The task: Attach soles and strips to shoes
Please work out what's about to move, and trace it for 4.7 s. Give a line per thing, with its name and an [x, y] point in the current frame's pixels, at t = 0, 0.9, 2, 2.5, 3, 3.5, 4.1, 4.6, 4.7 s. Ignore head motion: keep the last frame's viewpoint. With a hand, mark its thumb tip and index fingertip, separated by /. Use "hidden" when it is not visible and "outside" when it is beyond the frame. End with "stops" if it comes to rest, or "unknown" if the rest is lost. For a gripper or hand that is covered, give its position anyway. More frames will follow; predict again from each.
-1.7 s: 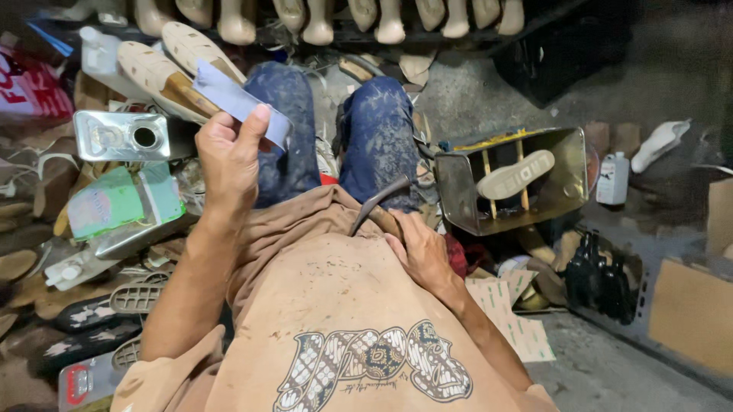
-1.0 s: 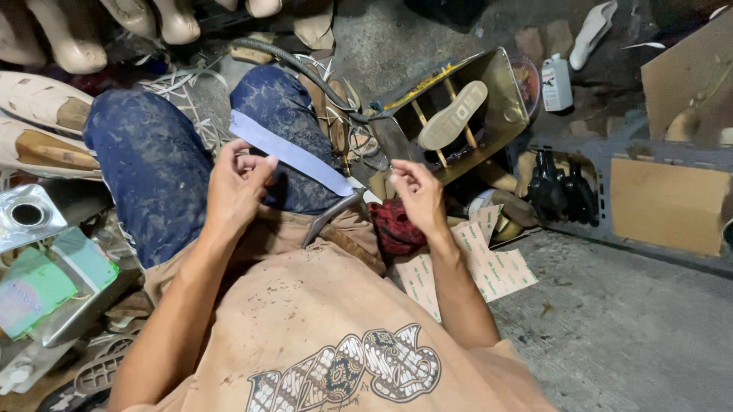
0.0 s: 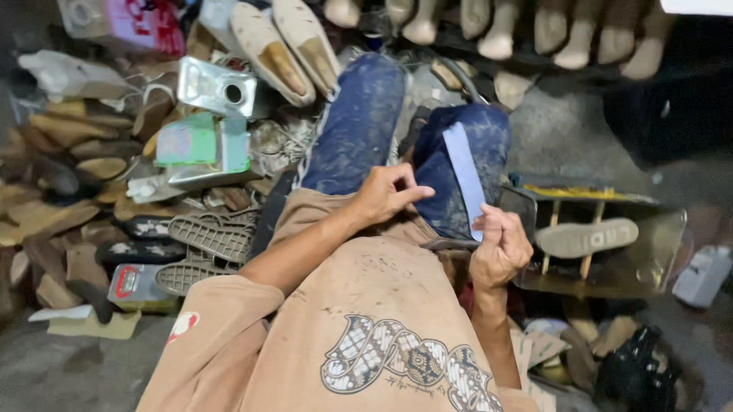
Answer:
light blue fabric strip: [465, 177] [434, 147] [432, 144] [434, 144] [432, 139] [408, 114] [429, 148] [410, 130] [405, 121]
left hand: [430, 194]/[417, 194] [195, 79]/[184, 76] [224, 99]/[228, 99] [226, 91]/[223, 91] [261, 60]/[232, 27] [272, 55]/[252, 24] [254, 50]/[220, 17] [255, 40]/[220, 16] [257, 41]/[223, 18]
right hand: [493, 215]/[484, 210] [413, 188]/[410, 181] [401, 179]/[397, 174] [403, 176]/[400, 170] [403, 167]/[400, 159] [386, 135]/[383, 126] [430, 178]/[428, 167] [410, 142]/[415, 128] [407, 134]/[411, 120]

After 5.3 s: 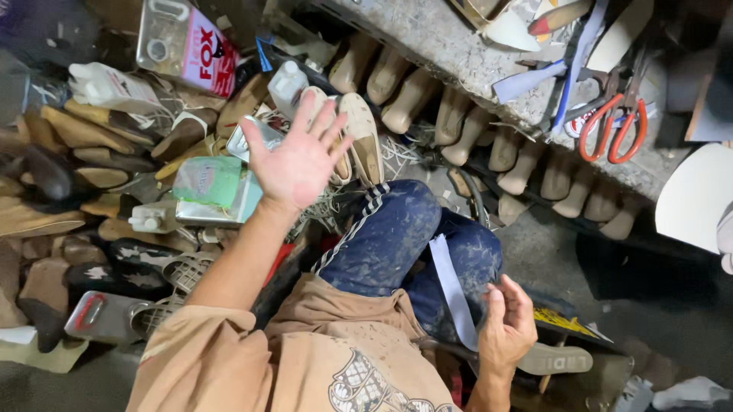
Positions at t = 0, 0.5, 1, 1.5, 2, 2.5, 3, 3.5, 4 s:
left hand: [240, 125]/[313, 96] [427, 275]/[412, 195] [477, 195]/[469, 133] [403, 267]/[500, 255] [268, 177]/[315, 134] [283, 271]/[296, 243] [312, 288]/[407, 258] [339, 314]/[443, 282] [347, 286]/[438, 243]
right hand: [499, 297]/[506, 283] [491, 331]/[499, 318] [499, 352]/[506, 338] [537, 394]/[543, 363] [522, 390]/[530, 357] [508, 360]/[521, 340] outside/[509, 374] outside/[397, 406] outside

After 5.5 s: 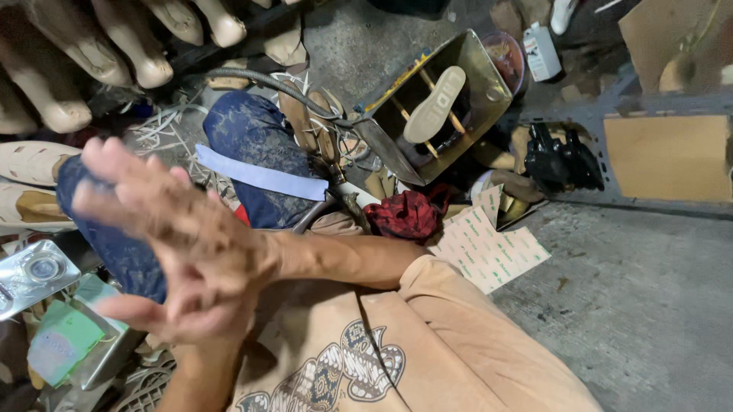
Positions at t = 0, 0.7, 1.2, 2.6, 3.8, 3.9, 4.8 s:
left hand: [103, 315]/[130, 197] [227, 260]/[223, 256] [237, 229]/[235, 230] [251, 215]/[250, 208] [246, 217]/[246, 212] [245, 216]/[246, 212] [241, 231]/[242, 222]
right hand: [128, 302]/[94, 185] [316, 154]/[315, 150] [346, 155]/[338, 150] [325, 161]/[318, 154] [326, 153]/[319, 147] [328, 152]/[321, 146] [409, 145]/[412, 136]

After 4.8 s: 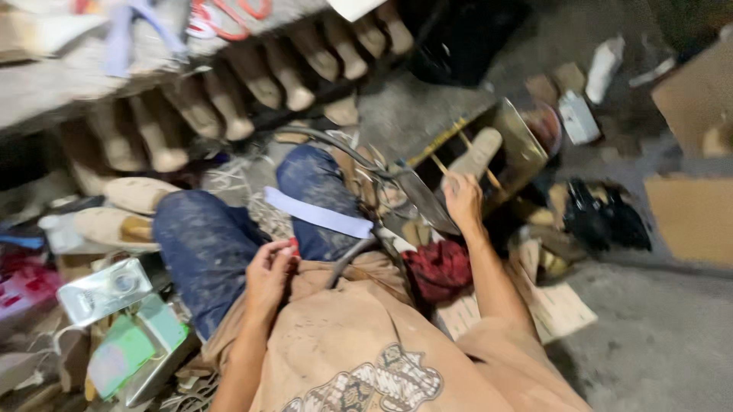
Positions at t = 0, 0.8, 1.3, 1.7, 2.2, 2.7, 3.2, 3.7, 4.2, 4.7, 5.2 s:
light blue fabric strip: [318, 216] [318, 216] [318, 216] [318, 216] [318, 216] [305, 195] [304, 197] [328, 216] [277, 254] [288, 255] [300, 262]
beige rubber sole: [475, 158] [475, 160] [482, 168] [396, 216] [309, 269] [232, 284] [240, 282] [240, 281] [281, 281] stops
left hand: [292, 257]/[293, 249] [301, 246]/[298, 241] [298, 250]/[296, 243] [401, 266]/[407, 210] [263, 290]/[259, 239] [175, 304]/[206, 262] [177, 298]/[195, 262] [166, 298]/[189, 258] [209, 291]/[236, 255] [200, 290]/[226, 254] [204, 291]/[232, 255]
right hand: [446, 190]/[450, 182] [452, 163]/[498, 162] [471, 161]/[500, 164] [445, 183]/[402, 199] [302, 235]/[284, 218] [314, 205]/[310, 194] [305, 202]/[302, 191] [307, 221]/[303, 217] [239, 256]/[246, 250] [234, 240]/[243, 235] [232, 233]/[242, 229]

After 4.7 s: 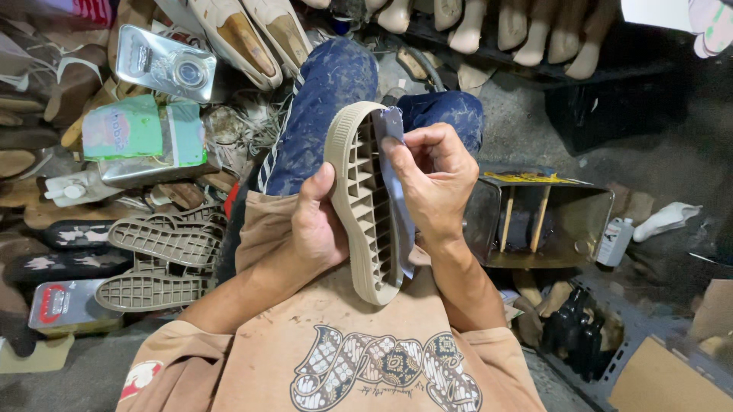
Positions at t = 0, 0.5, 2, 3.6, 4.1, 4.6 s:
light blue fabric strip: [394, 189] [397, 204] [370, 149] [333, 122] [315, 124] [332, 115]
beige rubber sole: [364, 203] [364, 202] [332, 165] [307, 145] [294, 139] [290, 117]
long dark blue fabric strip: hidden hidden hidden hidden outside [419, 5]
left hand: [333, 168]/[373, 153] [334, 171]/[375, 157] [302, 159]/[336, 131] [254, 138]/[291, 105] [225, 110]/[282, 83] [222, 80]/[300, 66]
right hand: [390, 146]/[403, 149] [389, 136]/[402, 141] [377, 214]/[403, 157] [375, 218]/[391, 152] unknown

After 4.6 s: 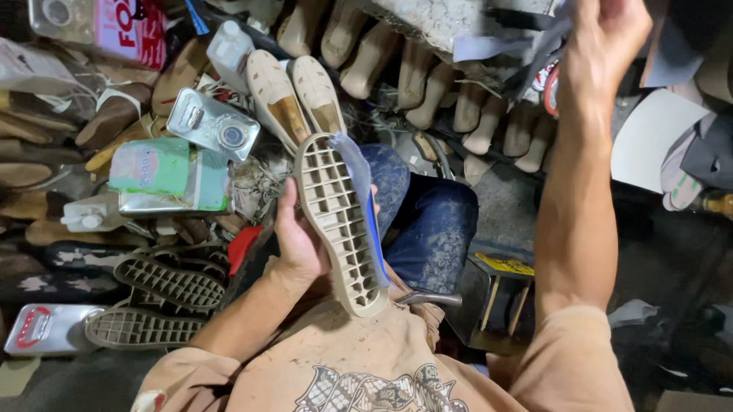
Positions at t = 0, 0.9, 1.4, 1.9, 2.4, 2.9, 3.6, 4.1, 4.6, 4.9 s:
light blue fabric strip: [364, 206] [349, 236] [350, 237] [356, 239] [357, 241] [357, 238] [353, 224] stops
beige rubber sole: [339, 223] [315, 251] [316, 254] [321, 245] [323, 247] [331, 244] stops
long dark blue fabric strip: [465, 160] [355, 304] [348, 288] [338, 278] [339, 282] [329, 274] [321, 261] stops
left hand: [291, 187]/[354, 180] [290, 271]/[307, 213] [292, 264]/[300, 209] [292, 263]/[302, 211] [297, 268]/[307, 213] [314, 238]/[317, 206] [323, 217]/[331, 199] [325, 207]/[336, 194] stops

